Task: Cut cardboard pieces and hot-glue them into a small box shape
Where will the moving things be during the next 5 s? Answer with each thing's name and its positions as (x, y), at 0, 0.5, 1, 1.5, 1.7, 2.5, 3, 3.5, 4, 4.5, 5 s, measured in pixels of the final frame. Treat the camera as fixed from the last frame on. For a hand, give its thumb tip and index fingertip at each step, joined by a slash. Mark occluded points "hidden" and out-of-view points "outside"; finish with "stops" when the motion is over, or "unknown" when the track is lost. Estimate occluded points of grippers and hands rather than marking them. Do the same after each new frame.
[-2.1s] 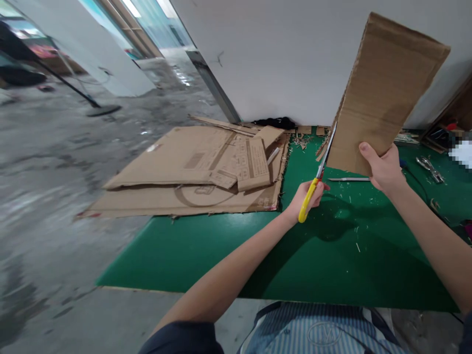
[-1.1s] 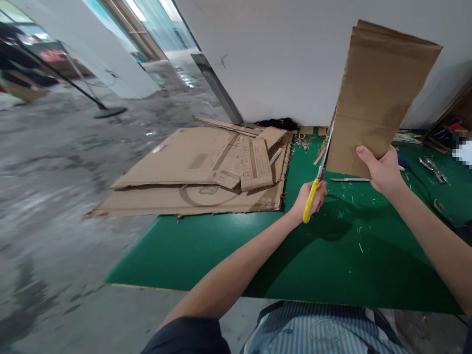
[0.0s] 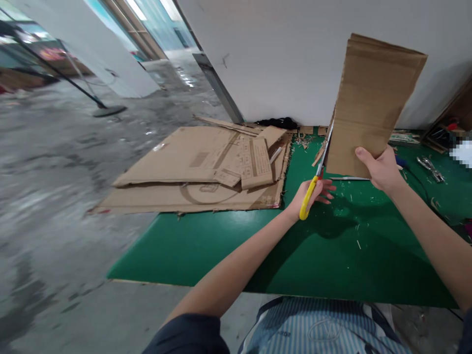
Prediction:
creased cardboard rectangle: (372, 108) (380, 108) (356, 182) stops
creased cardboard rectangle: hidden hidden (353, 107) (365, 111) (365, 109) (368, 110) (366, 109) (365, 106) (364, 112) (358, 115) (356, 115)
right hand: (355, 150)/(355, 143) (367, 140)/(364, 136) (374, 149)/(377, 139) (348, 146)/(349, 130) (348, 146)/(349, 128) (349, 146)/(350, 134) (347, 144)/(348, 130) (349, 144)/(352, 124) (349, 147)/(349, 131) (345, 151)/(345, 135) (347, 151)/(345, 142)

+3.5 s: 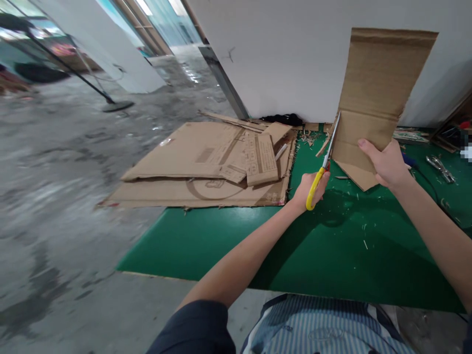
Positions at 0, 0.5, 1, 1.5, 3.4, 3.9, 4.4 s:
yellow and red handled scissors: (324, 166) (325, 169) (325, 168) (324, 170) (337, 173) (334, 169) (329, 147)
creased cardboard rectangle: (378, 101) (376, 108) (370, 111) (368, 111) (394, 128) (385, 123) (333, 82)
left hand: (328, 172)/(324, 190) (330, 175)/(333, 180) (329, 174)/(327, 183) (332, 171)/(326, 188) (346, 187)/(338, 188) (341, 181)/(334, 184) (339, 170)/(335, 163)
right hand: (360, 141)/(363, 120) (360, 144)/(359, 128) (356, 149)/(355, 132) (357, 148)/(355, 139) unknown

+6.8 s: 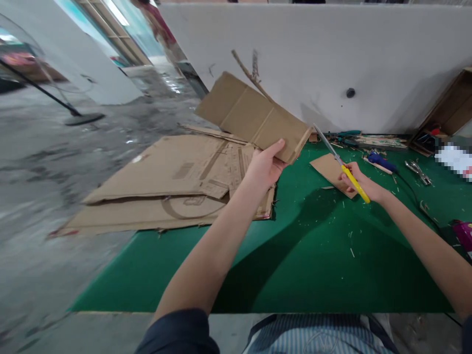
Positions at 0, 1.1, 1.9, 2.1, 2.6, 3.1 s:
creased cardboard rectangle: (254, 118) (269, 114) (273, 119) (277, 117) (281, 121) (286, 124)
thin cardboard strip: (251, 76) (278, 78) (278, 81) (288, 78) (292, 82) (298, 86)
left hand: (286, 141)/(277, 135) (295, 148)/(288, 135) (299, 152)/(291, 136) (302, 155)/(293, 136) (305, 157)/(298, 142) (309, 160)/(301, 140)

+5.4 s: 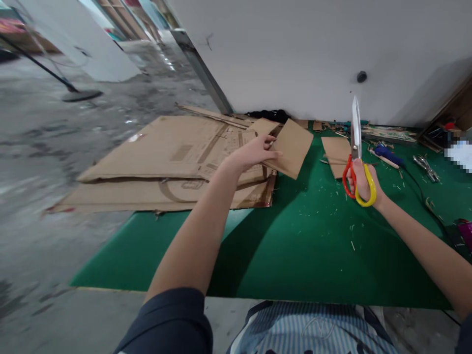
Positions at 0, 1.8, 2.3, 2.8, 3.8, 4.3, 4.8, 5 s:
yellow and red handled scissors: (358, 157) hidden (364, 149) (362, 149) (394, 139) (380, 144) (367, 149) (363, 151)
creased cardboard rectangle: (337, 156) (337, 156) (337, 156) (337, 156) (337, 156) (337, 156) (309, 117) (293, 104)
creased cardboard rectangle: (290, 148) (286, 152) (286, 154) (295, 158) (361, 139) (355, 147) (349, 154) (347, 157)
left hand: (284, 155)/(275, 142) (272, 144)/(271, 140) (272, 148)/(269, 147) (286, 150)/(281, 153) (294, 152)/(297, 152) (335, 164)/(322, 161) (304, 133)/(299, 131) (300, 131)/(294, 126)

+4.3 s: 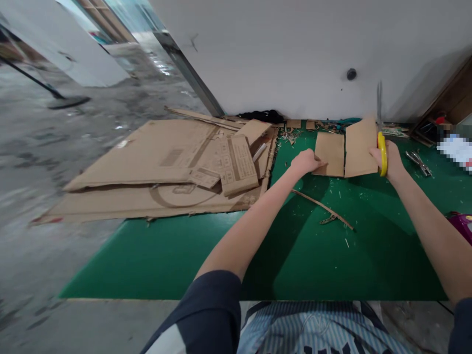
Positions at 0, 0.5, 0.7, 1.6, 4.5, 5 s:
yellow and red handled scissors: (371, 141) (359, 146) (355, 148) (341, 154) (353, 147) (350, 153)
creased cardboard rectangle: (330, 154) (298, 117) (281, 104) (278, 105) (305, 127) (294, 136)
creased cardboard rectangle: (342, 145) (336, 151) stops
left hand: (328, 163)/(315, 160) (295, 132)/(290, 130) (290, 131)/(284, 126) (291, 131)/(285, 123) (298, 145)/(292, 122) (287, 146)/(284, 123)

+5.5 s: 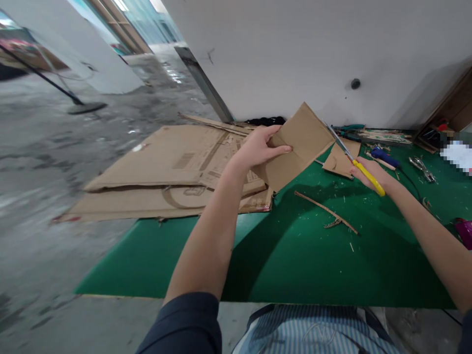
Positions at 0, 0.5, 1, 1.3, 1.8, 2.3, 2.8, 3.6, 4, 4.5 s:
yellow and red handled scissors: (353, 159) (351, 160) (351, 164) (352, 164) (352, 164) (349, 164) (350, 164) (342, 169) stops
creased cardboard rectangle: (296, 147) (294, 145) (297, 150) (301, 152) (302, 155) (303, 160) (305, 159) (301, 181) stops
left hand: (293, 148)/(292, 133) (291, 148)/(291, 131) (295, 151)/(294, 136) (298, 154)/(298, 140) (302, 158)/(303, 142) (302, 160)/(305, 143) (304, 162)/(302, 148) (314, 151)/(302, 159) stops
right hand: (347, 169)/(353, 171) (345, 170)/(353, 172) (345, 171)/(354, 176) (347, 170)/(354, 177) (346, 170)/(353, 177) (344, 171)/(352, 181) (344, 171)/(352, 179) (337, 178)/(343, 181) (339, 177)/(346, 179) (340, 179)/(348, 183)

